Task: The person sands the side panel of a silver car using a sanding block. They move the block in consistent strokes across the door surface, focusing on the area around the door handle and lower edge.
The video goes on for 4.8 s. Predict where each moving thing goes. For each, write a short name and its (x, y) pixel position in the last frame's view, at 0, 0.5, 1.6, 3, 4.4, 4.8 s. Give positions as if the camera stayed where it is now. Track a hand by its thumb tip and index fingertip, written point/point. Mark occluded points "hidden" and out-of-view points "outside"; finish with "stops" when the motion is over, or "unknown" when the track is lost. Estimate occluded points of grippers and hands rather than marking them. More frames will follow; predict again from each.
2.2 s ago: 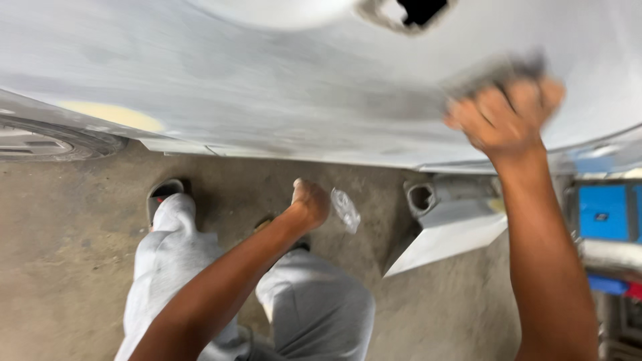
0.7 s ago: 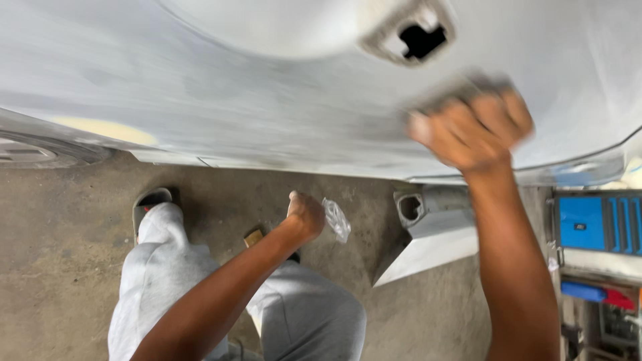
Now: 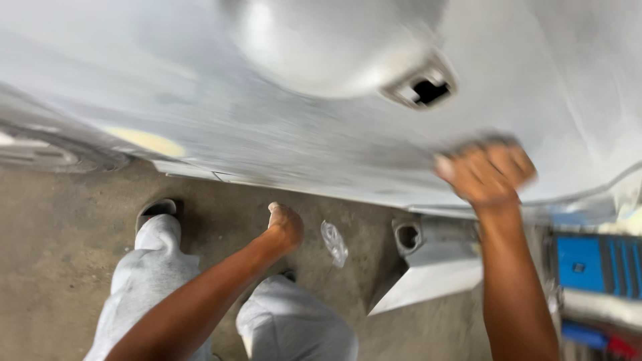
gray sandpaper sanding block: (478, 150) (474, 149) (361, 100) (401, 90) (459, 135) (486, 162)
left hand: (296, 234)/(292, 225) (306, 241)/(303, 233) (303, 246)/(299, 238) (309, 255)/(308, 247) (323, 206)/(326, 204) (330, 209)/(333, 208)
right hand: (429, 145)/(457, 170) (422, 143)/(452, 170) (334, 120)/(383, 150) (395, 116)/(418, 132) (401, 119)/(421, 137) (435, 131)/(453, 154)

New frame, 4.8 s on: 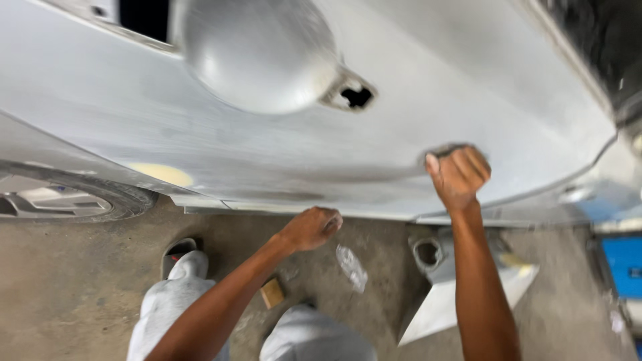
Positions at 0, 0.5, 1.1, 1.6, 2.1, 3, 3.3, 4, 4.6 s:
gray sandpaper sanding block: (453, 155) (438, 151) (408, 144) (427, 145) (417, 130) (459, 158) (373, 123) (504, 170) (434, 155)
left hand: (335, 227)/(337, 225) (333, 229)/(336, 227) (340, 232)/(341, 232) (339, 236)/(339, 235) (334, 237)/(335, 237) (337, 236)/(338, 235) (330, 231)/(330, 229) (318, 233)/(317, 231) (329, 237)/(329, 235)
right hand: (403, 136)/(425, 154) (396, 141)/(419, 162) (369, 142)/(383, 155) (392, 138)/(401, 156) (390, 124)/(395, 132) (458, 130)/(447, 155) (365, 140)/(373, 150) (528, 153)/(501, 164) (462, 155)/(451, 172)

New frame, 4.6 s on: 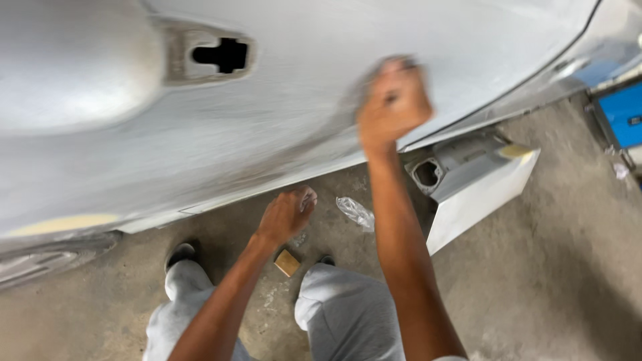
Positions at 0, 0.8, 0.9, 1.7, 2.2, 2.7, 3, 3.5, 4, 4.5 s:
gray sandpaper sanding block: (395, 76) (482, 68) (418, 71) (353, 100) (386, 192) (348, 215) (339, 213) (336, 215) (355, 227) (359, 242)
left hand: (312, 202)/(312, 199) (315, 197)/(314, 195) (322, 200)/(322, 199) (310, 201)/(308, 198) (314, 201)/(321, 203) (340, 225)/(330, 228) (343, 222)/(333, 201) (336, 217)/(329, 226) (352, 237)/(350, 240) (360, 232)/(359, 249)
right hand: (427, 65)/(420, 90) (509, 37)/(481, 61) (431, 66)/(420, 89) (329, 108)/(358, 84) (409, 185)/(421, 165) (362, 210)/(366, 199) (351, 211)/(352, 203) (343, 218)/(346, 214) (352, 232)/(353, 230) (366, 240)/(364, 241)

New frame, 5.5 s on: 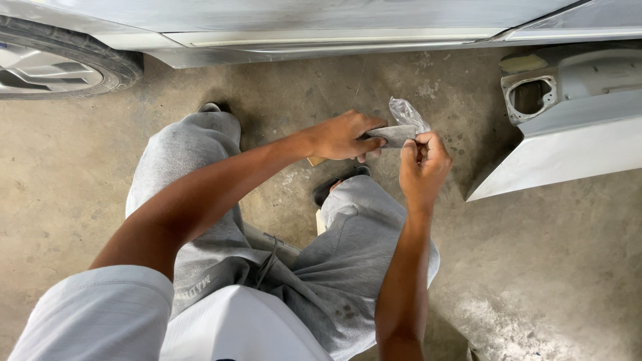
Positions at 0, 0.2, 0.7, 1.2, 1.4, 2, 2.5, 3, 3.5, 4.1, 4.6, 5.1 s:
gray sandpaper sanding block: (389, 136) (387, 136) (387, 134) (389, 133) (389, 132) (356, 107) outside outside outside outside outside outside
left hand: (384, 144)/(382, 143) (382, 145)/(381, 144) (379, 149)/(376, 145) (377, 147)/(376, 142) (376, 146)/(378, 139) (359, 103)/(351, 105) outside outside outside outside outside outside
right hand: (410, 141)/(412, 144) (404, 141)/(409, 146) (399, 138)/(408, 138) (390, 138)/(406, 133) (384, 139)/(405, 131) (372, 152)/(385, 137) (346, 143)/(352, 126) (336, 151)/(337, 139) (331, 149)/(335, 133) (328, 156)/(335, 140) (320, 163)/(325, 143) (315, 155)/(323, 134)

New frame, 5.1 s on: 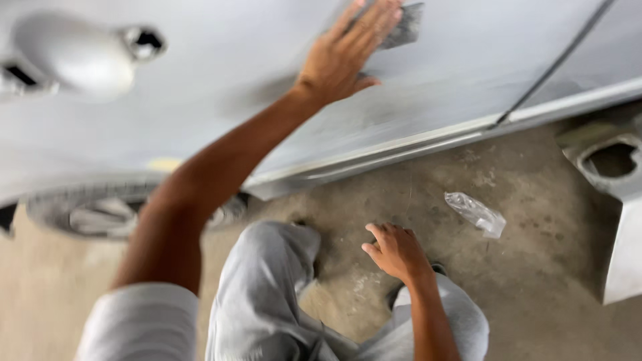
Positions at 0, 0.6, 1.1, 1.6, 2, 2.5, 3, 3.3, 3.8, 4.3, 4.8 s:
gray sandpaper sanding block: (391, 27) (375, 23) (408, 14) (224, 34) (258, 55) (293, 51) (357, 37) (244, 55) (181, 36) (195, 54) (245, 46)
left hand: (367, 85)/(378, 11) (375, 85)/(357, 18) (406, 73)/(395, 0) (268, 50)/(274, 48) (278, 66)/(279, 50) (319, 63)/(308, 61) (367, 51)/(363, 55) (282, 35)/(284, 41) (236, 25)/(232, 28) (250, 41)/(236, 39) (286, 41)/(282, 40)
right hand: (366, 248)/(371, 230) (376, 250)/(380, 230) (384, 255)/(388, 233) (388, 259)/(393, 237) (385, 256)/(388, 236) (388, 256)/(391, 236) (383, 251)/(386, 231) (389, 269)/(394, 249) (389, 266)/(395, 246) (390, 260)/(395, 239) (387, 258)/(391, 238)

